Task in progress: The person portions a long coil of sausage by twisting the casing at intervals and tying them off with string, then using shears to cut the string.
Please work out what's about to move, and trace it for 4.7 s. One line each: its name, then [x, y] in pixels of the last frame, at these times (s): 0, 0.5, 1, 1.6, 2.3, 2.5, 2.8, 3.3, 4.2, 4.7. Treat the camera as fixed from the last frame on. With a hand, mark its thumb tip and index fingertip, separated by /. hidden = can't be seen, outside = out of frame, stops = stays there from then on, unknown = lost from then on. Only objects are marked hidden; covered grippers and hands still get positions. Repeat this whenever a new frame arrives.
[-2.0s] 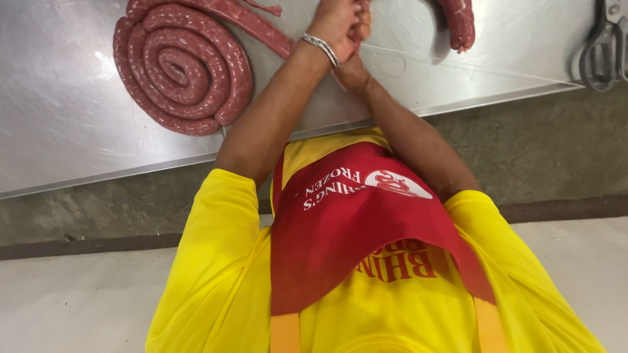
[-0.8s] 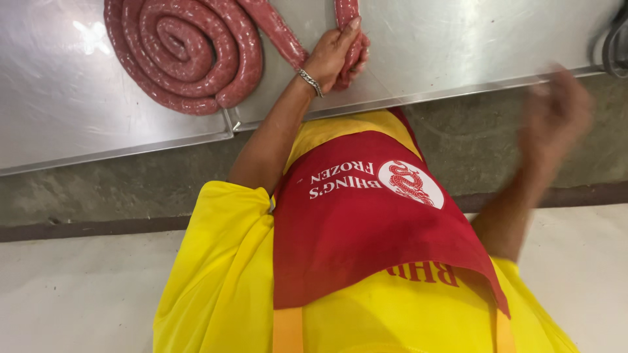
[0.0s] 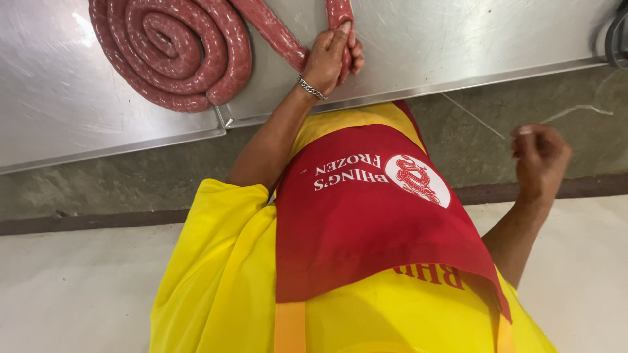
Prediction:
long coiled sausage: [167, 39] [161, 37] [159, 15] [149, 28] [161, 32] [166, 27] [152, 30] [150, 33] [163, 42] [167, 40]
thin white string: [461, 108] [470, 102] [460, 102] [446, 101] hidden hidden hidden [429, 122] [455, 102] [475, 88]
left hand: [346, 24]/[350, 44] [345, 39]/[347, 47] [351, 33]/[356, 41] [339, 24]/[343, 34] [356, 39]/[358, 58] [355, 33]/[358, 49] [352, 3]/[371, 29] [353, 35]/[359, 31] [357, 61]/[362, 41] [366, 18]/[371, 21]
right hand: [542, 128]/[544, 130] [529, 138]/[528, 150] outside [503, 133]/[501, 126] outside outside [383, 79]/[348, 68] [518, 149]/[507, 145] [355, 10]/outside [441, 111]/[430, 94]

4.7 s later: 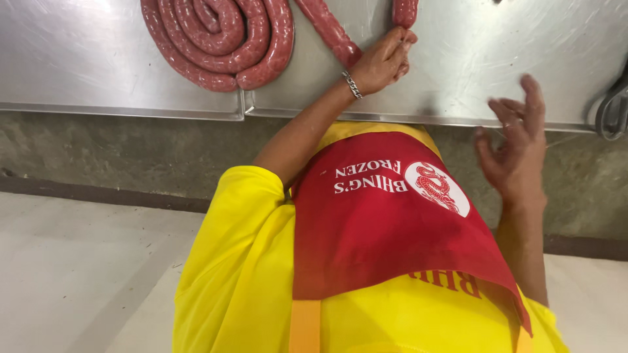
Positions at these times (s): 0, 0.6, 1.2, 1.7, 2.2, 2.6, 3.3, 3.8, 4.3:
long coiled sausage: [216, 18] [207, 22] [177, 35] [209, 14] [213, 14] [207, 29] stops
thin white string: [505, 126] [478, 148] [473, 149] [401, 99] [397, 66] hidden hidden hidden [406, 83]
gray-handled metal shears: [616, 103] [616, 103] [616, 103] [605, 93] [459, 75] [462, 81] [587, 67] [588, 91] [588, 91]
left hand: [411, 44]/[413, 47] [401, 36]/[405, 27] [397, 62]/[401, 57] [386, 53]/[393, 57] [395, 57]/[401, 64] [398, 58]/[402, 66] [429, 68]/[437, 68] [415, 59]/[429, 53] [407, 70]/[417, 67]
right hand: [473, 140]/[467, 123] [512, 199]/[509, 199] [551, 197]/[542, 207] [587, 113]/[601, 100] [436, 107]/[473, 83] [446, 110]/[481, 86] [574, 102]/[590, 92] [420, 86]/[406, 73] [411, 87]/[408, 73]

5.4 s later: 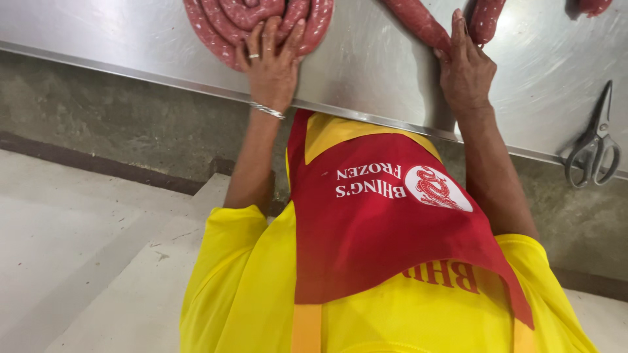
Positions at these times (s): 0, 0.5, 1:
long coiled sausage: [257, 12] outside hidden
thin white string: hidden [486, 122] [624, 158]
left hand: [296, 55]/[297, 20] [181, 17]/outside unknown
right hand: [435, 52]/[459, 16] [505, 95]/[543, 66] [586, 142]/outside

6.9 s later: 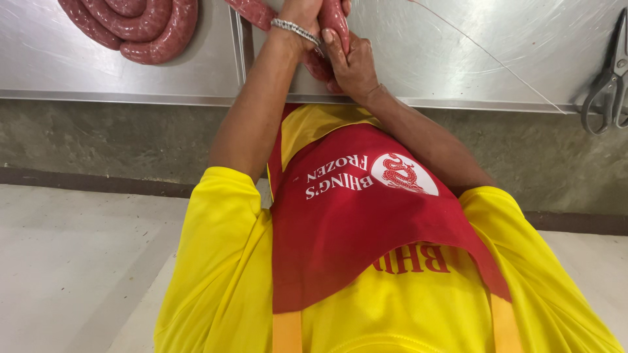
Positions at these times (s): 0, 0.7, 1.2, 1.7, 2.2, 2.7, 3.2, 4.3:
long coiled sausage: [132, 14] [107, 8] [106, 16] [92, 16] [85, 19] [87, 22] [90, 14] outside
thin white string: [486, 53] [473, 67] [352, 62] [549, 112] [504, 132] [415, 118] [430, 130] hidden
left hand: outside/[337, 0] [324, 6]/[341, 23] [335, 18]/[342, 32] [331, 22]/[333, 44] [327, 25]/[325, 55] [325, 29]/[324, 57] [319, 43]/[319, 54] [324, 48]/[324, 61]
right hand: [328, 37]/[331, 53] [353, 24]/[352, 8] [357, 68]/[354, 65] [590, 108]/[580, 105] [574, 148]/[568, 150] [492, 162]/[488, 161] [516, 213]/[519, 215] [441, 4]/outside

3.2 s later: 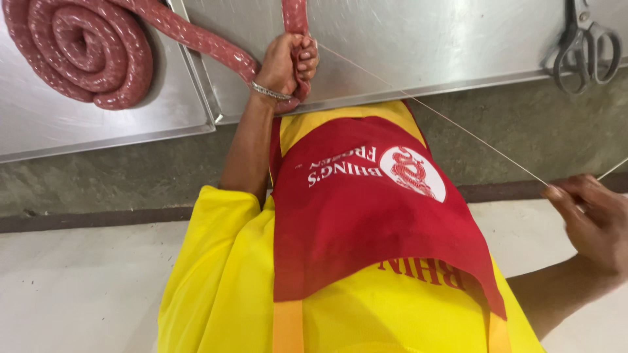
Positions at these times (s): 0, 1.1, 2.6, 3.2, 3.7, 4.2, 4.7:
long coiled sausage: [78, 41] [44, 24] [56, 27] [58, 41] [69, 58] [82, 53] [74, 53]
thin white string: [432, 110] hidden [627, 101] [553, 96] [501, 92] hidden hidden
right hand: [530, 185]/[535, 187] outside [537, 111]/[537, 101] [356, 3]/outside [503, 99]/[527, 80] [359, 63]/[374, 18] [574, 100]/[560, 98]

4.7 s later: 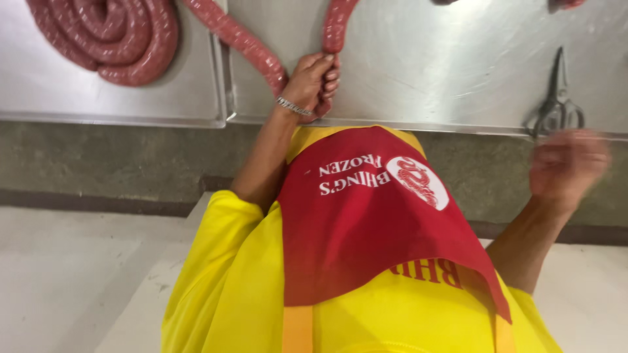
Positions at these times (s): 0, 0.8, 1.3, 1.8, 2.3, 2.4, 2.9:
long coiled sausage: [103, 22] [78, 11] [77, 16] [70, 49] [101, 12] [107, 1] [138, 5]
thin white string: hidden hidden hidden [360, 73] [416, 137] [379, 119] [380, 93]
left hand: [332, 53]/[334, 64] [344, 76]/[343, 93] [338, 75]/[340, 93] [358, 38]/[358, 59] [343, 54]/[347, 52] [339, 53]/[342, 50] [336, 48]/[345, 44]
right hand: [556, 150]/[547, 146] [526, 58]/[564, 24] [382, 47]/outside [383, 120]/[358, 104] [499, 191]/[492, 193] [473, 210]/[470, 208] [539, 177]/[539, 179]

